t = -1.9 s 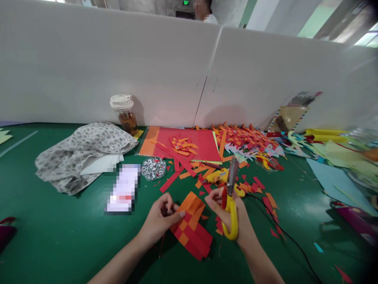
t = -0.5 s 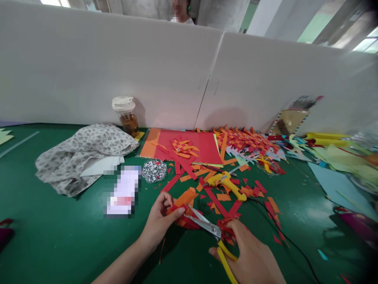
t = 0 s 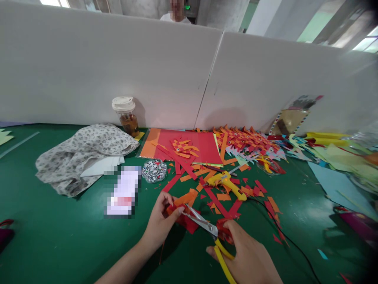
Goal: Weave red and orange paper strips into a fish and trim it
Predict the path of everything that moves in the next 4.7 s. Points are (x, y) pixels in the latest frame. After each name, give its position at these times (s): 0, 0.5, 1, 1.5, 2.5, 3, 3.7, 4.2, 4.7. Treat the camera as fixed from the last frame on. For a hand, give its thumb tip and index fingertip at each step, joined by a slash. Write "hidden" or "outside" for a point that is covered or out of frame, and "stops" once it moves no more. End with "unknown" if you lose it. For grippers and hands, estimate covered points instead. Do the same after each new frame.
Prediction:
yellow and red handled scissors: (217, 234) (214, 232) (211, 223) (213, 225) (212, 227) (212, 226) stops
woven red and orange paper fish: (186, 214) (185, 214) (186, 215) (186, 218) (189, 219) stops
right hand: (212, 244)/(224, 238) (209, 240)/(221, 234) (205, 229)/(217, 221) (207, 232)/(217, 223) (211, 235)/(212, 227) (212, 235)/(211, 223) (210, 234)/(211, 224) (206, 232)/(211, 224) (208, 230)/(214, 224)

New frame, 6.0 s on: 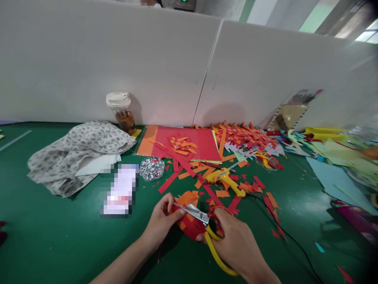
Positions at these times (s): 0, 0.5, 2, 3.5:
yellow and red handled scissors: (210, 222) (210, 222) (208, 222) (231, 212)
left hand: (185, 208)/(169, 212) (186, 207)/(170, 211) (185, 208)/(167, 212) (180, 201)/(166, 206)
right hand: (206, 229)/(214, 226) (207, 227)/(216, 222) (205, 227)/(215, 226) (220, 213)/(228, 217)

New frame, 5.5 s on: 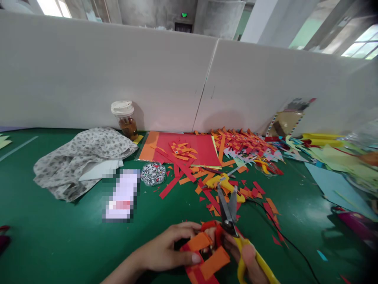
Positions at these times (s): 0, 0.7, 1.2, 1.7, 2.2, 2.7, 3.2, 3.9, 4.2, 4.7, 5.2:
yellow and red handled scissors: hidden (298, 223) (230, 233) (211, 241) (210, 240) (207, 237) (207, 237) stops
woven red and orange paper fish: (202, 262) (185, 211) (177, 196) (176, 200) (180, 205) (181, 208) (180, 208) (178, 207) (179, 208) stops
left hand: (200, 259)/(205, 251) (176, 203)/(178, 194) (176, 202)/(172, 195) (179, 206)/(176, 201) (185, 213)/(184, 208) (188, 216)/(186, 214) (188, 218)/(186, 214) (185, 214)/(184, 210) (185, 213)/(183, 208) (181, 209)/(181, 208) (182, 211)/(181, 210)

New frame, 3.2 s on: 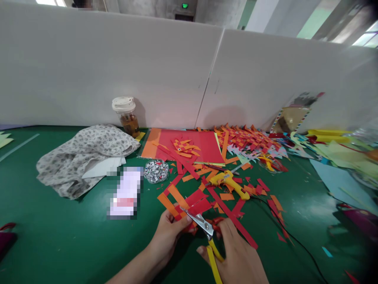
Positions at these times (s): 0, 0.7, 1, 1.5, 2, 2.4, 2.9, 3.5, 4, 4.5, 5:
yellow and red handled scissors: (212, 234) (210, 232) (211, 232) (212, 232) (213, 232) (236, 221) (239, 220) (221, 226) (222, 227) (221, 232) (218, 232)
woven red and orange paper fish: (185, 206) (182, 205) (184, 206) (184, 208) (185, 208) (181, 206) (184, 208) (190, 210) (191, 212) (190, 213) (193, 223)
left hand: (193, 216)/(191, 212) (191, 212)/(189, 208) (190, 212)/(187, 206) (186, 207)/(186, 206) (187, 209)/(186, 208) (182, 202)/(181, 200) (183, 203)/(180, 198) (185, 204)/(184, 195) (183, 203)/(183, 198) (184, 204)/(183, 202) (187, 208)/(177, 211)
right hand: (204, 241)/(215, 229) (201, 241)/(215, 237) (202, 239)/(215, 237) (204, 237)/(217, 239) (205, 237)/(219, 240) (228, 225)/(238, 226) (235, 226)/(241, 221) (212, 231)/(223, 227) (213, 233)/(224, 229) (213, 237)/(225, 230) (213, 237)/(224, 234)

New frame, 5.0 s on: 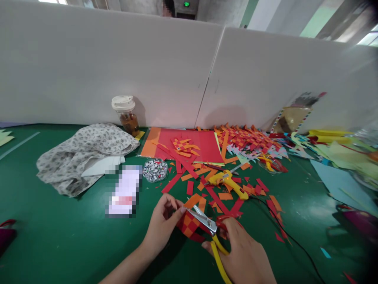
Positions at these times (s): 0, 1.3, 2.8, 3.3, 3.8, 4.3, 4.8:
woven red and orange paper fish: (190, 222) (191, 226) (189, 214) (192, 216) (193, 217) stops
left hand: (185, 207)/(175, 210) (185, 211)/(173, 215) (188, 210)/(186, 207) (191, 215)/(190, 210) (191, 215)/(190, 212) (192, 217)/(190, 216) (192, 217)/(191, 216)

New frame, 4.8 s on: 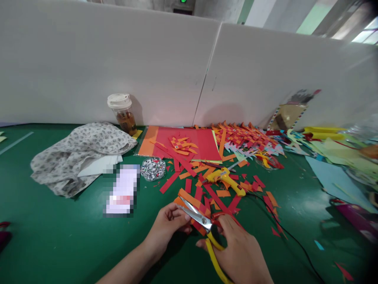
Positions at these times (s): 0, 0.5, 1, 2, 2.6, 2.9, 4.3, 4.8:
yellow and red handled scissors: (211, 227) (212, 229) (213, 231) (213, 233) (212, 233) (212, 235) (226, 224) (207, 227)
woven red and orange paper fish: (193, 216) (193, 217) (196, 219) (197, 223) (196, 223) (198, 225) (186, 203) (194, 223)
left hand: (191, 215)/(190, 213) (191, 215)/(191, 212) (190, 212)/(190, 214) (189, 215)/(191, 218) (187, 211)/(191, 217) (190, 213)/(194, 220) (183, 201)/(178, 196) (191, 209)/(190, 213)
right hand: (204, 234)/(218, 232) (205, 233)/(218, 232) (203, 240)/(218, 232) (199, 251)/(216, 236) (200, 247)/(215, 234) (201, 247)/(214, 238) (216, 233)/(227, 230) (201, 234)/(211, 226)

